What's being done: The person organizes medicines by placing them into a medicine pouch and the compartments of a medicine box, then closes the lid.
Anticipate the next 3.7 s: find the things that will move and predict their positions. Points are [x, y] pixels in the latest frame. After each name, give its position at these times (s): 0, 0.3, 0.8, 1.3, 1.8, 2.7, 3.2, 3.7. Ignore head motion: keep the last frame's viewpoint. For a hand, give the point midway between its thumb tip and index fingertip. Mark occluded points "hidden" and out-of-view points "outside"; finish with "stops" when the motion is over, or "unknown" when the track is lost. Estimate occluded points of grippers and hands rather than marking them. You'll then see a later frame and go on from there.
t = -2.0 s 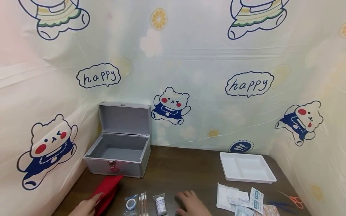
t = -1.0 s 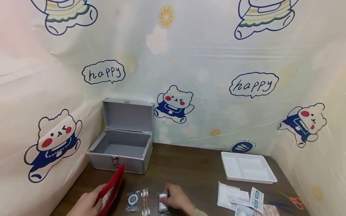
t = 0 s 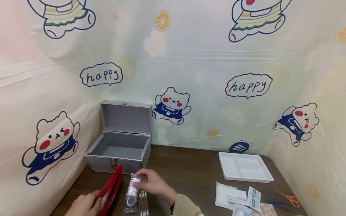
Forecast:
red first aid pouch: [109, 191] [109, 190] [107, 192] [108, 195] [106, 196] [104, 195] stops
wrapped white bandage roll: [134, 185] [117, 186] [110, 189] [112, 190] [109, 194] [102, 198] hidden hidden
right hand: [128, 183] [113, 183] [107, 186] [109, 185] [108, 188] [99, 200] [95, 211] [117, 188]

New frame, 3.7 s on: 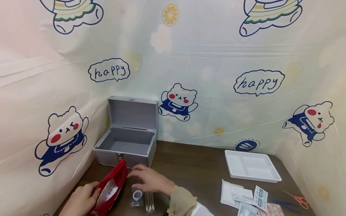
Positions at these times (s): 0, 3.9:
left hand: [96, 192] [93, 200]
right hand: [124, 182] [114, 175]

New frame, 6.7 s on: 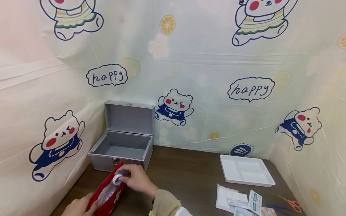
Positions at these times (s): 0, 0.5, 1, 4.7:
wrapped medical tape roll: [117, 179] [112, 177] [109, 186] hidden
right hand: [112, 177] [107, 175] [105, 181] [115, 188]

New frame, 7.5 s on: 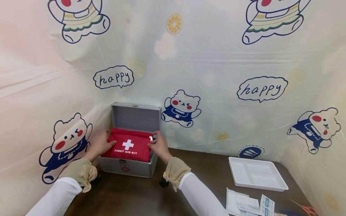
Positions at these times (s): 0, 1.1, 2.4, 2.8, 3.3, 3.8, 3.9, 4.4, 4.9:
red first aid pouch: [129, 145] [130, 154] [135, 154] stops
white compartment tray: [257, 174] [257, 174] [256, 172] [256, 171] [242, 167] [213, 166] [208, 167] [192, 179] [193, 200]
left hand: [107, 137] [116, 143] [207, 166] [228, 168] [216, 168] [188, 166] [182, 167] [164, 179] [160, 199]
right hand: [145, 140] [140, 150] [270, 167] [276, 175] [261, 171] [231, 171] [226, 172] [212, 183] [214, 204]

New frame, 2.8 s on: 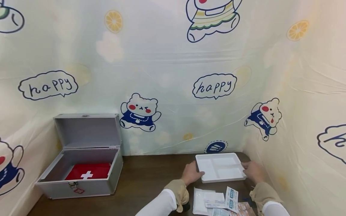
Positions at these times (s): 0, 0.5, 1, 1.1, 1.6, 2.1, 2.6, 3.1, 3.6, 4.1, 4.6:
white compartment tray: [221, 167] [209, 165] [180, 169] [175, 171] [157, 187] [157, 212] [159, 213] [162, 212] [163, 213] stops
white gauze pad packet: [202, 202] [202, 202] [202, 202] [202, 202] [202, 202] [202, 202] [202, 202] [202, 197] [202, 173] [170, 191] [143, 208]
left hand: [195, 169] [183, 170] [154, 173] [148, 175] [126, 193] outside [122, 215] stops
right hand: [239, 168] [226, 166] [198, 171] [193, 173] [179, 187] [180, 212] [190, 200] [193, 189] [199, 168] [163, 184] [136, 201]

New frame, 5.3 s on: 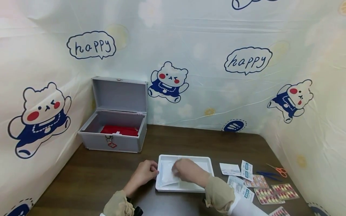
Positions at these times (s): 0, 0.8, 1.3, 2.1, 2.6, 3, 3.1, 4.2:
small flat white packet: [230, 169] [230, 169] [230, 169] [227, 163] [219, 157] [192, 162] [186, 163] [164, 171]
right hand: [169, 173] [166, 177] [197, 161] [223, 164] [215, 154] [188, 159] [183, 159] [159, 166]

